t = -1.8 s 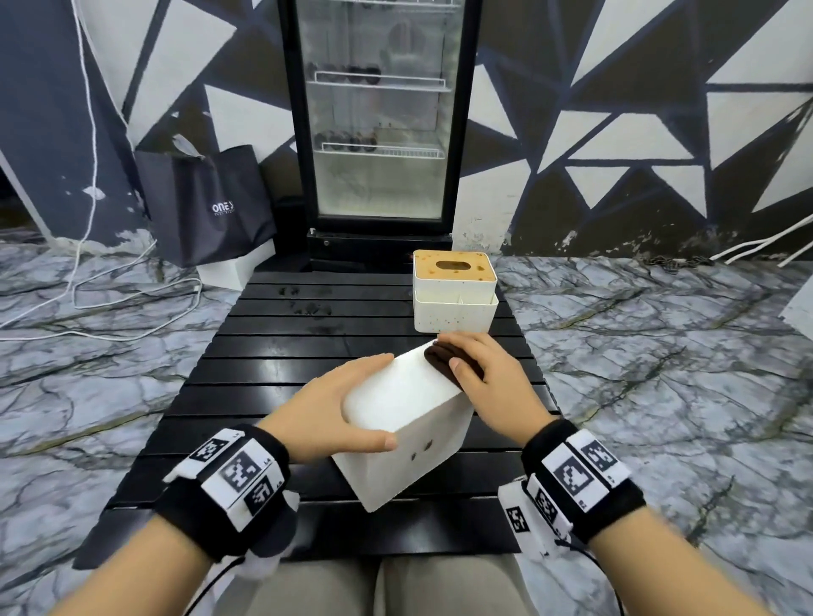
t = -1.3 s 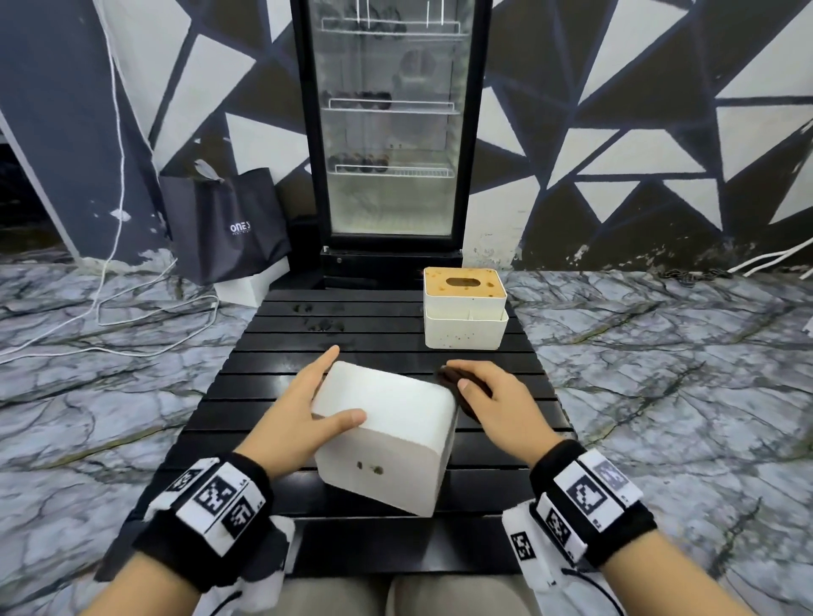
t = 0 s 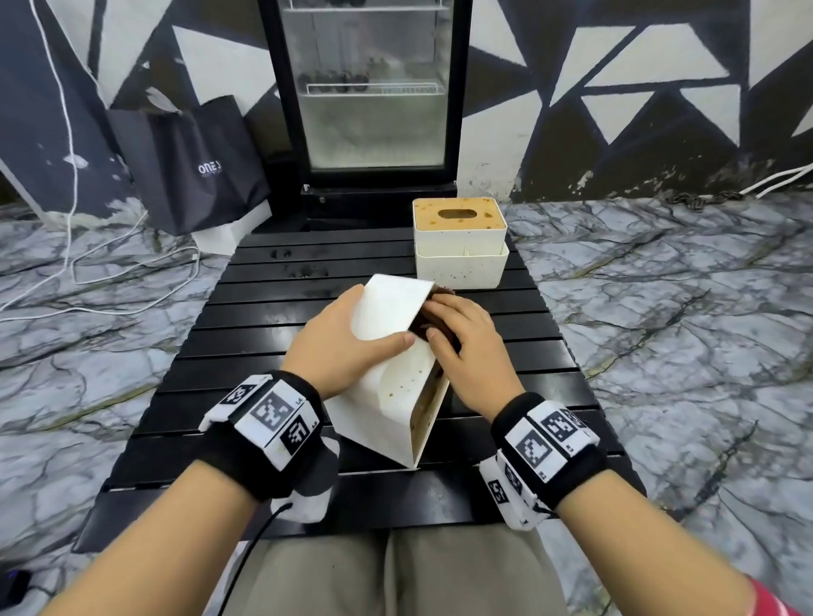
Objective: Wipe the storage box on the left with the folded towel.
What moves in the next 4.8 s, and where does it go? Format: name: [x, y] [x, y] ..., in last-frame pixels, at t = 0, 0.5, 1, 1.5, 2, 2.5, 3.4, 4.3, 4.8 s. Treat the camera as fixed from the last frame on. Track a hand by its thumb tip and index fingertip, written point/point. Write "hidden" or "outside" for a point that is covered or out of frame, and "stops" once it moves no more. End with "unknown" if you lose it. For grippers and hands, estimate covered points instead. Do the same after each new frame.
folded dark brown towel: [437, 320] [434, 318] [432, 318] [432, 317] [431, 350] [415, 359] [412, 369] [421, 366] [471, 425]
left hand: [415, 332]/[389, 302] [412, 330]/[387, 290] [413, 328]/[389, 301] [411, 324]/[385, 300] [408, 306]/[346, 265] [405, 317]/[365, 295] [401, 318]/[362, 292] [406, 319]/[368, 293] [401, 315]/[360, 291]
right hand: [430, 329]/[422, 301] [431, 325]/[420, 301] [426, 332]/[415, 305] [427, 327]/[416, 301] [434, 360]/[422, 330] [405, 371]/[394, 337] [403, 386]/[391, 352] [421, 381]/[400, 353] [472, 421]/[451, 406]

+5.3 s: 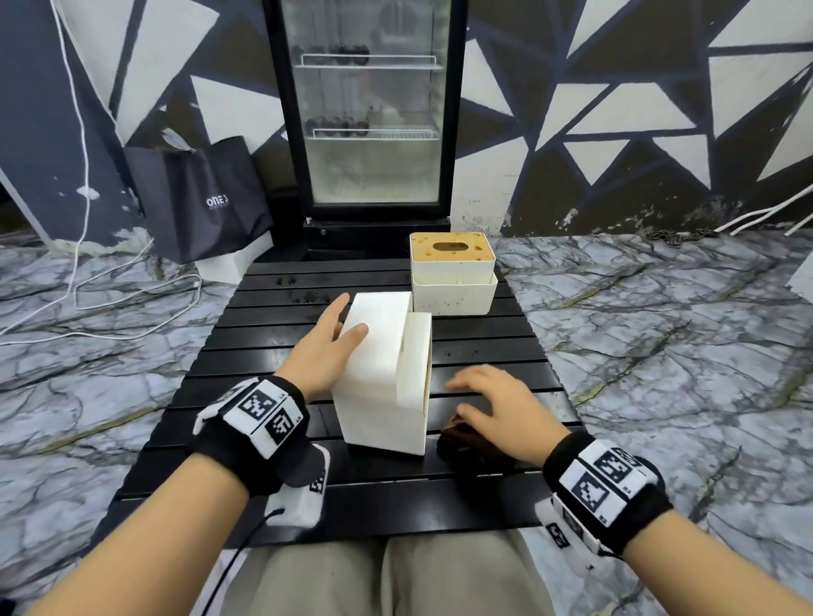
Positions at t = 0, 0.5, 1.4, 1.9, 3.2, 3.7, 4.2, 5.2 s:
white storage box with wooden lid: [384, 372] [369, 379] [340, 416] [356, 414] [367, 418] [373, 420] stops
folded dark brown towel: [473, 445] [473, 445] hidden hidden [455, 445] [418, 361] [408, 405] [414, 373]
left hand: [366, 322]/[350, 295] [327, 331]/[334, 338] [308, 452]/[288, 337] [323, 470]/[308, 403] [357, 401]/[316, 350] [359, 374]/[315, 338] [351, 369]/[316, 336] [356, 372]/[322, 337]
right hand: [459, 412]/[444, 391] [411, 367]/[398, 341] [378, 450]/[404, 343] [408, 466]/[414, 404] [462, 453]/[431, 439] [411, 369]/[397, 336] [401, 407]/[381, 379] [411, 370]/[392, 352]

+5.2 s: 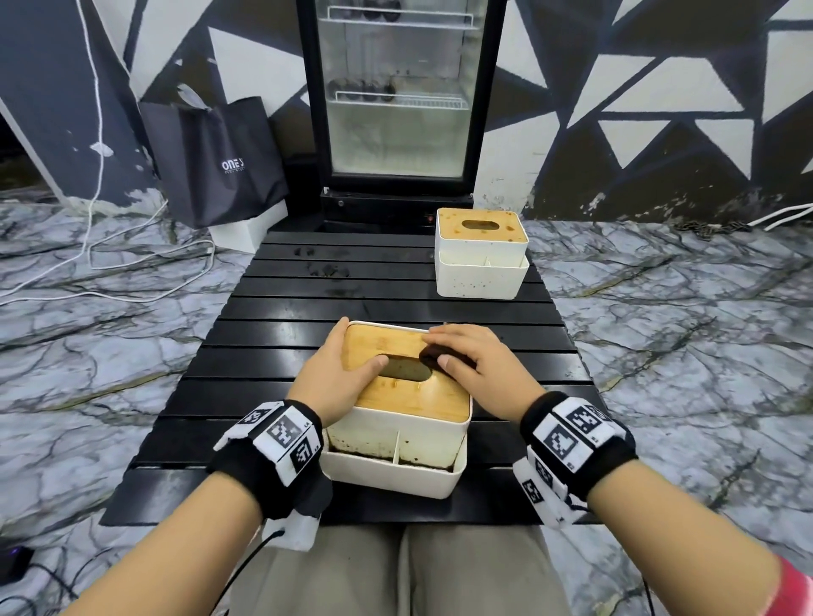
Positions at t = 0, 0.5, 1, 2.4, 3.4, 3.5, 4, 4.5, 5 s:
white storage box with wooden lid: [399, 406] [388, 407] [369, 401] [386, 390] [385, 381] [379, 377] [383, 376] stops
folded dark brown towel: [443, 358] [442, 376] [424, 397] [417, 375] [435, 376] [439, 401] [422, 378] [425, 348] [418, 370]
left hand: [382, 353]/[346, 314] [388, 381]/[360, 326] [368, 362]/[330, 334] [380, 363]/[360, 311] [388, 412]/[345, 320] [368, 396]/[330, 315] [361, 341]/[326, 313] [359, 336]/[331, 300] [360, 340]/[333, 301]
right hand: [441, 355]/[421, 335] [438, 371]/[426, 341] [415, 402]/[399, 375] [418, 375]/[393, 359] [433, 367]/[414, 345] [436, 394]/[410, 373] [414, 382]/[395, 366] [426, 346]/[401, 334] [421, 372]/[394, 364]

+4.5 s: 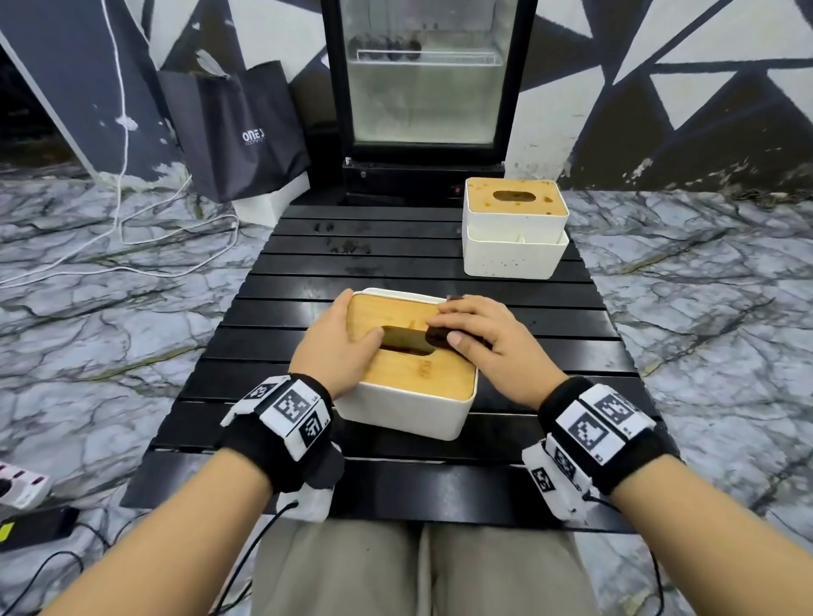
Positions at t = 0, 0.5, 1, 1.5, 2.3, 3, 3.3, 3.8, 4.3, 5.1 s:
white storage box with wooden lid: [405, 363] [409, 366] [407, 367] [400, 367] [424, 369] [423, 369] [426, 372] [425, 375] [421, 386] [425, 387]
folded dark brown towel: [451, 337] [443, 362] [454, 336] [455, 345] [427, 388] [428, 356] [420, 379] [455, 331] [474, 361] [547, 424]
left hand: [378, 321]/[349, 281] [380, 325]/[351, 282] [389, 325]/[352, 280] [469, 400]/[436, 315] [398, 336]/[374, 312] [394, 328]/[384, 306] [395, 333]/[387, 310] [414, 333]/[386, 300] [412, 418]/[416, 341] [414, 471]/[403, 352]
right hand: [452, 334]/[425, 320] [446, 364]/[417, 354] [453, 331]/[427, 318] [455, 336]/[435, 321] [423, 389]/[404, 359] [432, 368]/[408, 339] [425, 381]/[399, 355] [460, 325]/[437, 304] [473, 355]/[449, 329] [545, 423]/[529, 393]

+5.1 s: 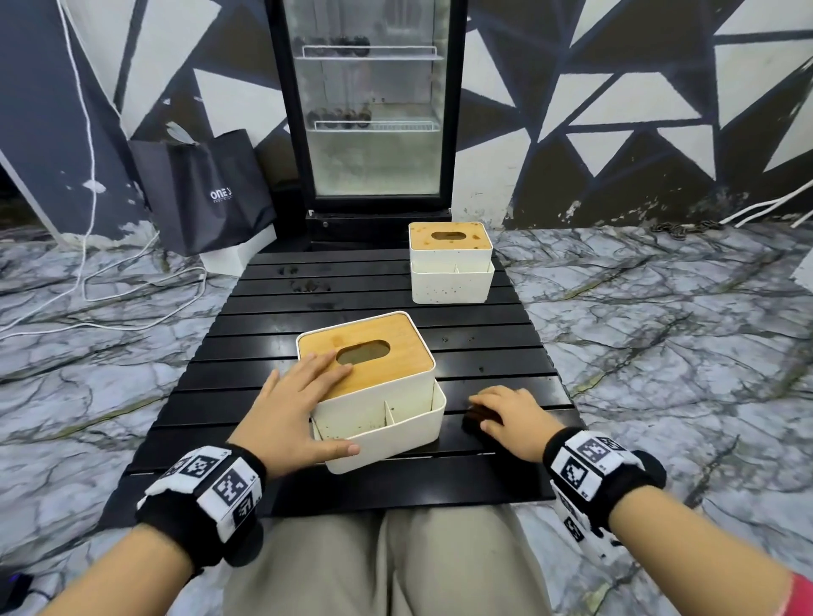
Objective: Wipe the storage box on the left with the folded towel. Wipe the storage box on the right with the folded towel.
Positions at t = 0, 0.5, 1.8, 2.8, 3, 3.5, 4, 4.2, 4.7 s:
white storage box with wooden lid: [372, 390] [366, 387] [302, 263] stops
white storage box with stained wooden lid: [451, 262] [451, 262] [451, 262] [451, 262] [451, 262] [449, 259] [440, 282] [430, 301] [387, 363]
left hand: [359, 449]/[353, 363] [339, 450]/[333, 390] [273, 283]/[268, 254] [342, 277]/[333, 237] [394, 283]/[389, 244] [420, 271]/[422, 245] [408, 296]/[411, 269] [395, 320]/[398, 290] [337, 402]/[342, 359]
right hand: [480, 418]/[467, 395] [414, 422]/[394, 365] [324, 279]/[326, 254] [381, 266]/[379, 227] [450, 271]/[451, 237] [482, 275]/[474, 248] [477, 298]/[468, 271] [469, 320]/[459, 291] [431, 395]/[419, 356]

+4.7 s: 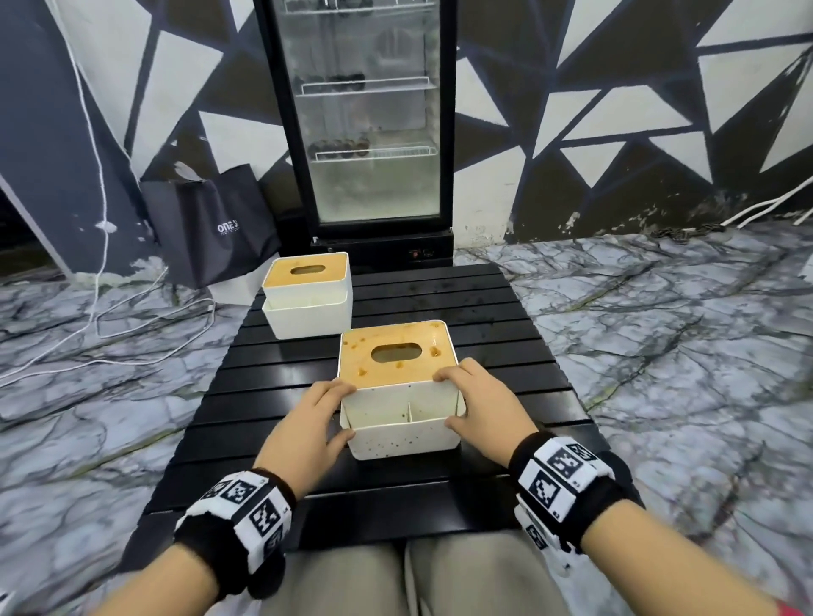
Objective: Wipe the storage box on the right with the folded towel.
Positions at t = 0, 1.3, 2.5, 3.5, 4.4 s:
white storage box with stained wooden lid: [400, 387] [380, 415] [353, 378] [354, 376] [359, 373]
folded dark brown towel: hidden [488, 449] [422, 378] [407, 360] [408, 356]
left hand: [353, 430]/[356, 387] [456, 400]/[437, 360] [385, 375]/[332, 302] [390, 383]/[350, 306] [391, 384]/[355, 304]
right hand: [447, 419]/[432, 379] [494, 450]/[470, 435] [418, 383]/[406, 359] [396, 364]/[385, 337] [401, 359]/[390, 331]

